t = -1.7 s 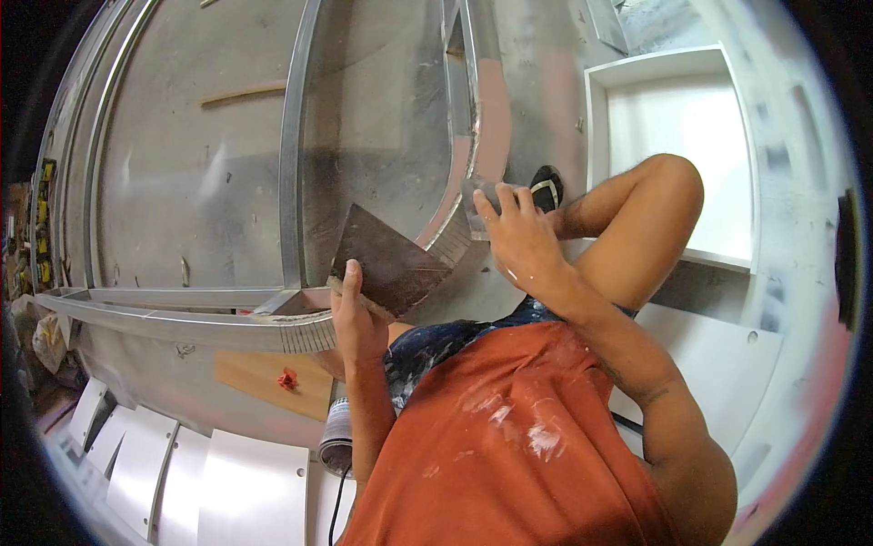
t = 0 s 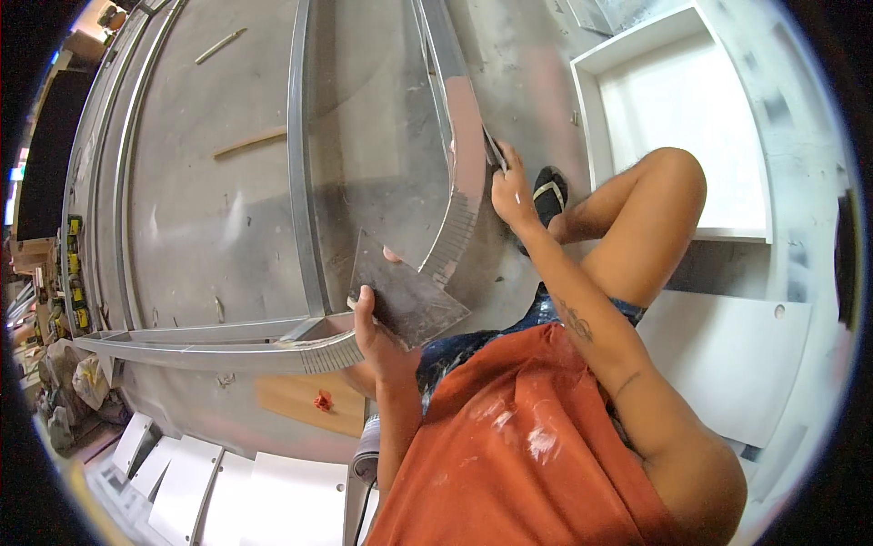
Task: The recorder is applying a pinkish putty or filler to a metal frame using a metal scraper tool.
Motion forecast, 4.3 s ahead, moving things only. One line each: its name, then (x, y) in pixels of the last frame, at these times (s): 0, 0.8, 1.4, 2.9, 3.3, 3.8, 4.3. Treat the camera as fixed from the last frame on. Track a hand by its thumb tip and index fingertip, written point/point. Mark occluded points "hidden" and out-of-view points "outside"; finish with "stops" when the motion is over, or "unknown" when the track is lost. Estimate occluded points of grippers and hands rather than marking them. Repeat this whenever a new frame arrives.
wide metal scraper with wooden grip: (405, 292) (408, 295) (456, 279) (391, 330) (455, 289) (457, 340) (456, 334)
small metal scraper: (495, 150) (488, 114) (538, 151) (450, 88) (482, 273) (551, 295) (455, 84)
left hand: (362, 284)/(378, 258) (367, 287)/(377, 267) (413, 254)/(442, 236) (356, 337)/(364, 300) (409, 289)/(423, 264) (405, 338)/(432, 294) (421, 335)/(430, 301)
right hand: (502, 168)/(497, 136) (497, 125)/(489, 96) (550, 144)/(529, 123) (475, 79)/(446, 94) (519, 264)/(462, 284) (538, 263)/(533, 264) (476, 91)/(450, 75)

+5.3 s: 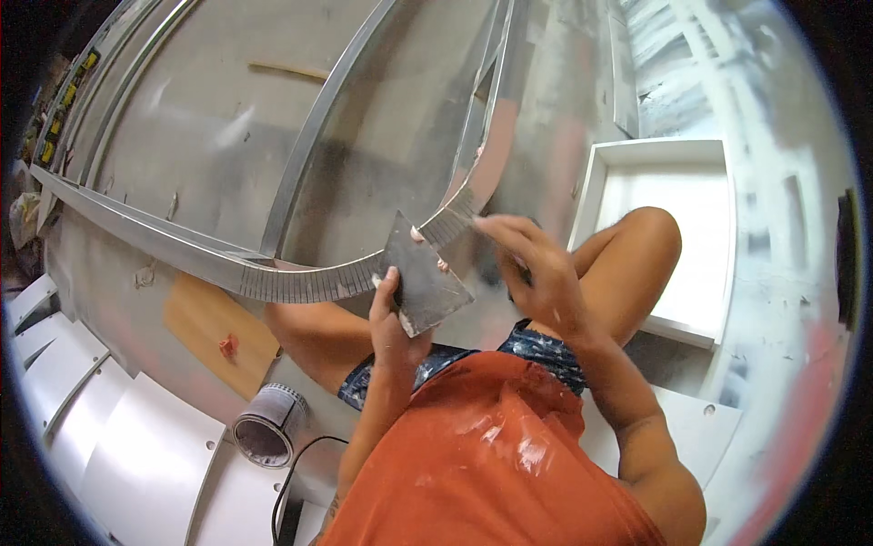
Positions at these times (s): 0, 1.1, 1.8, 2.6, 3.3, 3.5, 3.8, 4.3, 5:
wide metal scraper with wooden grip: (423, 278) (418, 310) (412, 307) (471, 290) (433, 291) (436, 289) (428, 293) (472, 301) (429, 293)
small metal scraper: (499, 248) (488, 139) (483, 162) (548, 266) (500, 136) (494, 161) (500, 145) (537, 269) (505, 153)
left hand: (390, 265)/(414, 250) (389, 307)/(400, 279) (386, 304)/(396, 277) (435, 276)/(459, 252) (402, 282)/(421, 256) (404, 281)/(421, 257) (397, 287)/(411, 265) (430, 288)/(466, 259) (397, 287)/(410, 262)
right hand: (501, 259)/(479, 224) (512, 125)/(487, 136) (504, 147)/(478, 157) (541, 237)/(522, 252) (527, 143)/(502, 129) (518, 173)/(497, 155) (529, 160)/(506, 141) (537, 242)/(525, 258) (532, 162)/(507, 145)

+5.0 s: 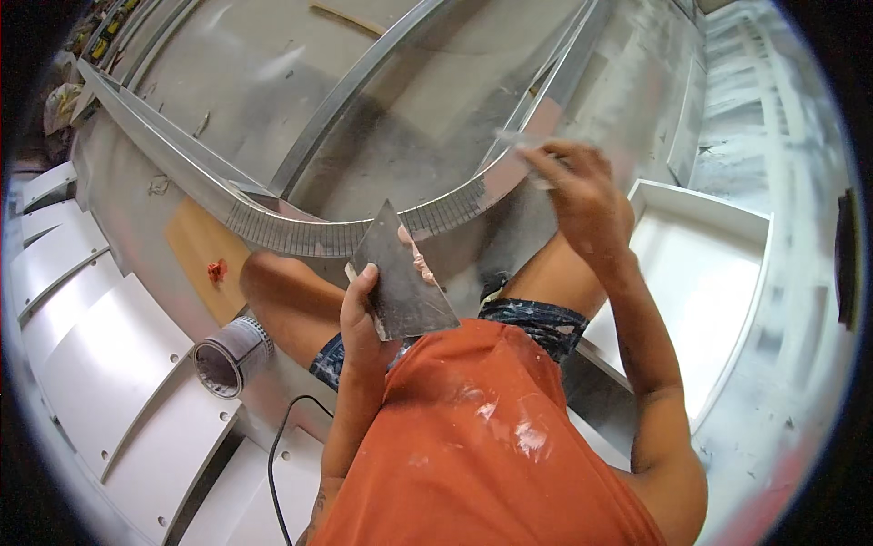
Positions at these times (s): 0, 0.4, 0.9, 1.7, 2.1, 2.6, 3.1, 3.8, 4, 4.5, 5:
wide metal scraper with wooden grip: (404, 278) (440, 289) (440, 277) (488, 247) (485, 251) (478, 239) (474, 247) (424, 252) (427, 263) (404, 305) (285, 290)
small metal scraper: (528, 156) (526, 312) (574, 133) (552, 190) (557, 177) (561, 191) (581, 191) (527, 224) (506, 244) (463, 284) (440, 236)
left hand: (371, 262)/(395, 241) (409, 265)/(436, 251) (414, 254)/(442, 239) (450, 222)/(479, 200) (448, 230)/(471, 202) (452, 226)/(468, 209) (453, 256)/(450, 224) (386, 252)/(403, 220) (387, 264)/(398, 233) (401, 336)/(401, 303) (280, 323)/(287, 301)
right hand: (554, 174)/(532, 147) (525, 270)/(498, 282) (581, 141)/(585, 124) (568, 221)/(565, 183) (584, 192)/(564, 179) (575, 182)/(559, 189) (598, 201)/(582, 192) (512, 242)/(511, 217) (456, 229)/(442, 209) (463, 281)/(432, 281) (468, 244)/(442, 218)

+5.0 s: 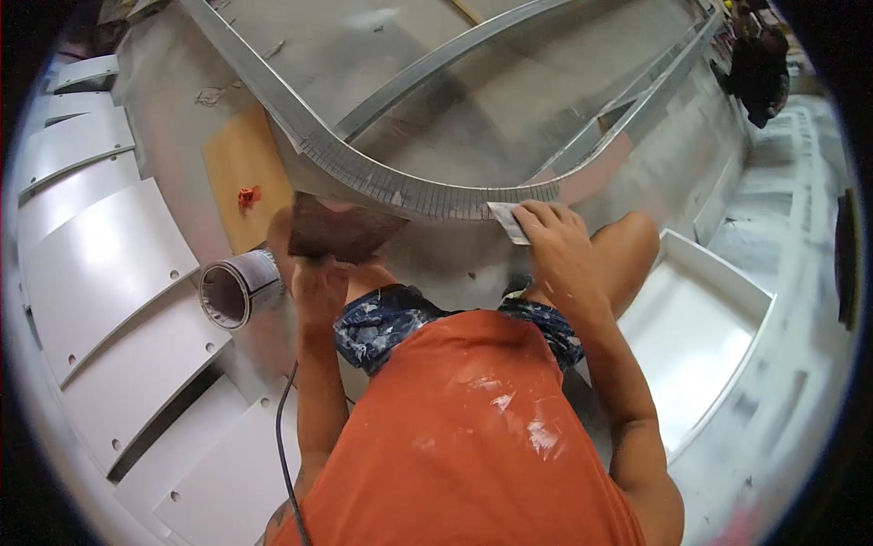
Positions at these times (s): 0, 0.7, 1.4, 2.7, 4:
wide metal scraper with wooden grip: (341, 229) (327, 226) (324, 218) (322, 207) (444, 264)
small metal scraper: (516, 221) (476, 213) (448, 225) (432, 202) (513, 246)
left hand: (325, 262)/(339, 241) (309, 230)/(315, 206) (304, 217)/(310, 196) (303, 204)/(313, 187) (410, 238)/(447, 217)
right hand: (538, 236)/(523, 206) (496, 236)/(484, 207) (457, 240)/(456, 218) (437, 223)/(442, 199) (507, 272)/(525, 231)

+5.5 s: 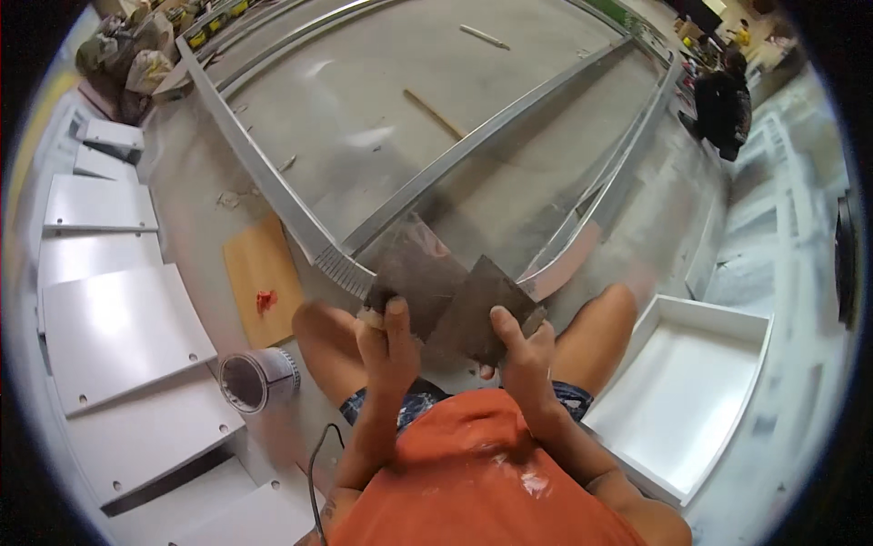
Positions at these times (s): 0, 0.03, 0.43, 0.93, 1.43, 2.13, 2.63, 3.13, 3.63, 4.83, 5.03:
wide metal scraper with wooden grip: (415, 277) (412, 279) (406, 364) (330, 349) (334, 346) (355, 345) (392, 330) (408, 320) (367, 306) (390, 330) (417, 339)
small metal scraper: (484, 311) (480, 308) (478, 255) (384, 286) (388, 285) (406, 309) (444, 354) (477, 329) (457, 315) (456, 369) (449, 291)
left hand: (387, 299)/(385, 303) (386, 300)/(395, 311) (383, 375)/(384, 365) (305, 349)/(310, 332) (312, 347)/(313, 330) (327, 340)/(336, 321) (357, 331)/(379, 307) (376, 318)/(393, 294) (334, 325)/(344, 314) (379, 323)/(400, 322) (405, 331)/(420, 342)
right hand: (502, 304)/(487, 300) (492, 299)/(479, 296) (488, 255)/(483, 247) (408, 295)/(370, 288) (414, 291)/(379, 288) (438, 326)/(399, 314) (436, 365)/(431, 354) (472, 297)/(456, 297) (466, 306)/(460, 294) (457, 368)/(448, 357) (454, 292)/(458, 290)

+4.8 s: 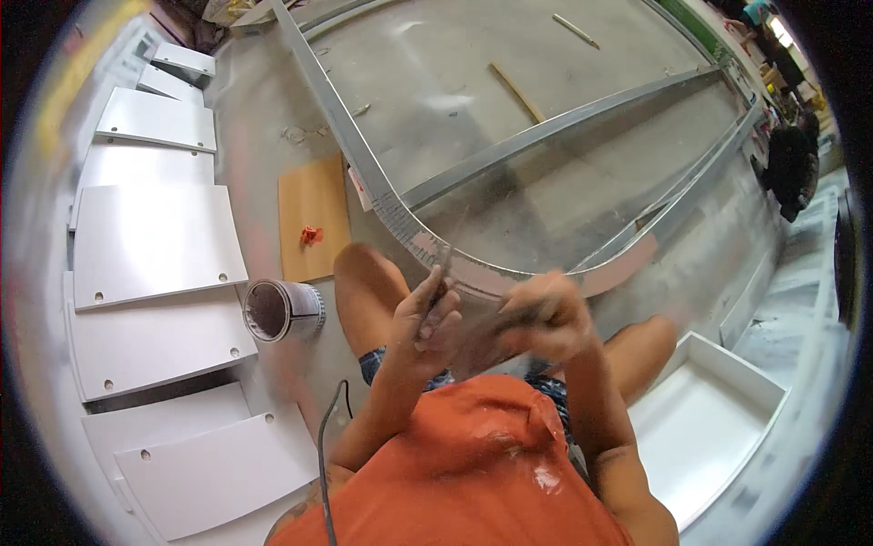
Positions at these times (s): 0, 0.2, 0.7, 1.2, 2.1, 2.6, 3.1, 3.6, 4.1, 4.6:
wide metal scraper with wooden grip: (436, 284) (463, 297) (481, 267) (489, 255) (448, 287) (449, 289) (386, 288) (370, 302) (366, 312) (364, 307)
small metal scraper: (494, 337) (508, 257) (573, 303) (574, 316) (567, 314) (561, 316) (506, 295) (421, 210) (433, 188) (422, 195)
left hand: (427, 274)/(449, 278) (454, 286)/(466, 300) (443, 257)/(461, 241) (451, 265)/(457, 252) (421, 273)/(433, 269) (426, 268)/(441, 269) (357, 273)/(374, 261) (343, 300)/(353, 285) (336, 313)/(346, 296) (336, 306)/(346, 289)
right hand: (496, 336)/(489, 323) (513, 259)/(516, 258) (541, 303)/(555, 277) (615, 308)/(604, 289) (565, 333)/(566, 299) (557, 335)/(563, 301) (521, 325)/(521, 279) (447, 213)/(408, 217) (467, 189)/(428, 202) (451, 199)/(413, 206)

